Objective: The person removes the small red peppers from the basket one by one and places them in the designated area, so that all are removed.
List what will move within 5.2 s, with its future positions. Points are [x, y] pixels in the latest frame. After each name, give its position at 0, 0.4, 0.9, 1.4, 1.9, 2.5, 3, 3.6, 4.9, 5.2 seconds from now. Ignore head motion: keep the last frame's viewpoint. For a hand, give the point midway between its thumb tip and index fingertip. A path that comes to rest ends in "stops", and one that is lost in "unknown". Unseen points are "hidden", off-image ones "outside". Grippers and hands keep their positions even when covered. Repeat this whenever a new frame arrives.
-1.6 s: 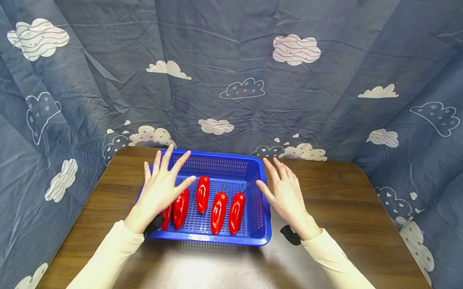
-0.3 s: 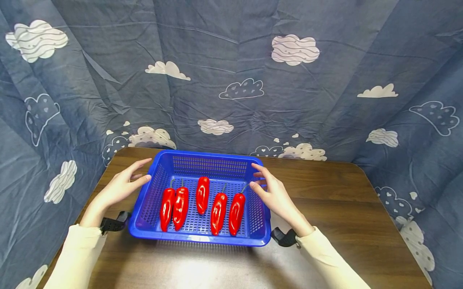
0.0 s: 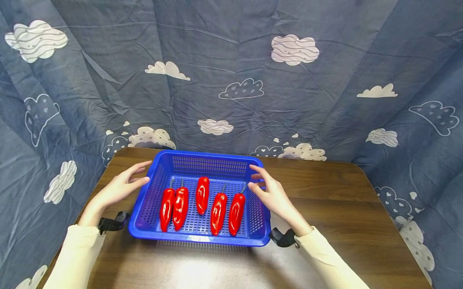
left hand: [158, 170] [160, 175] [164, 175] [168, 176] stops
right hand: [256, 175] [252, 178] [248, 181] [246, 183] [243, 186] [241, 188] [237, 192] [234, 194] [231, 200] [231, 199]

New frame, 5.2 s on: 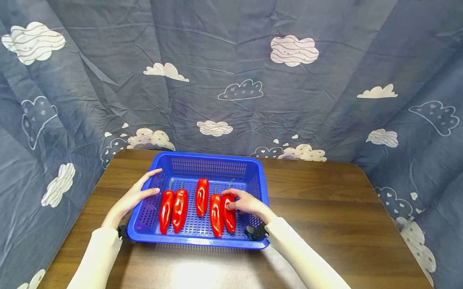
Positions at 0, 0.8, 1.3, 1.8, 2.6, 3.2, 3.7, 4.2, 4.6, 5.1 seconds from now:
small red pepper: [229, 211] [228, 205] [230, 203] [232, 202] [238, 198] [250, 194] [259, 191] [267, 191] [271, 192] [275, 192]
right hand: [231, 200] [231, 193] [232, 191] [234, 190] [241, 185] [254, 180] [264, 179] [271, 178] [275, 179] [279, 179]

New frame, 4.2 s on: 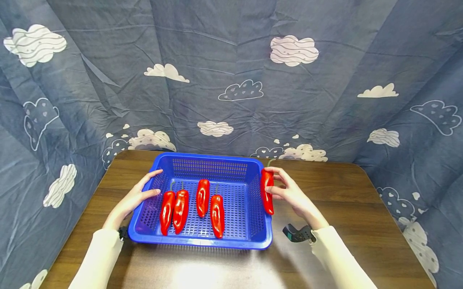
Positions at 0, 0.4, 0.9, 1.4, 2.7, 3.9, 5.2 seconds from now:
small red pepper: [267, 191] [272, 192] [275, 192] [278, 194] [277, 201] stops
right hand: [272, 178] [276, 179] [279, 180] [283, 183] [281, 190] [284, 193] [288, 184]

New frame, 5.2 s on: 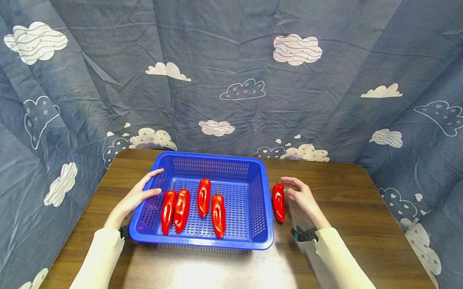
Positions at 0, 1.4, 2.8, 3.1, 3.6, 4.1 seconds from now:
right hand: [290, 185] [275, 177] [256, 177] [251, 178] [243, 181] [235, 184]

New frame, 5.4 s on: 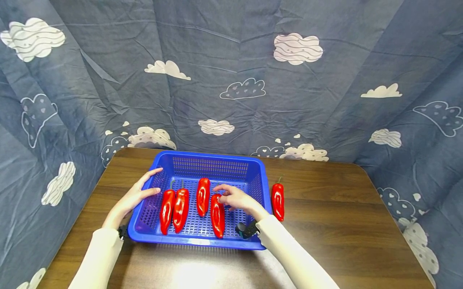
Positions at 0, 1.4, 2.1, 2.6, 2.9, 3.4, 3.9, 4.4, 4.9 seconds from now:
small red pepper: [218, 215] [217, 215] [219, 207] [224, 203] [227, 202] [235, 200] [243, 197] [249, 196] [256, 194]
right hand: [222, 196] [220, 202] [222, 192] [227, 188] [230, 187] [238, 183] [246, 182] [252, 181] [260, 178]

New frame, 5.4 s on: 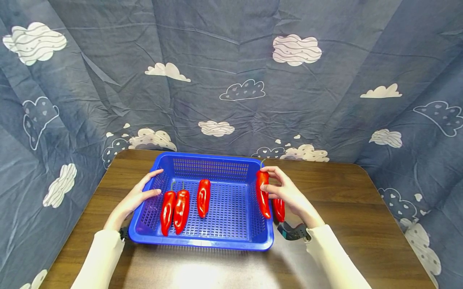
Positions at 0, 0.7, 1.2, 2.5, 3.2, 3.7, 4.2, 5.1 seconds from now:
small red pepper: [263, 193] [272, 194] [278, 196] [289, 198] [291, 201] stops
right hand: [267, 177] [277, 178] [283, 178] [296, 183] [298, 186] [295, 187] [296, 189] [299, 188]

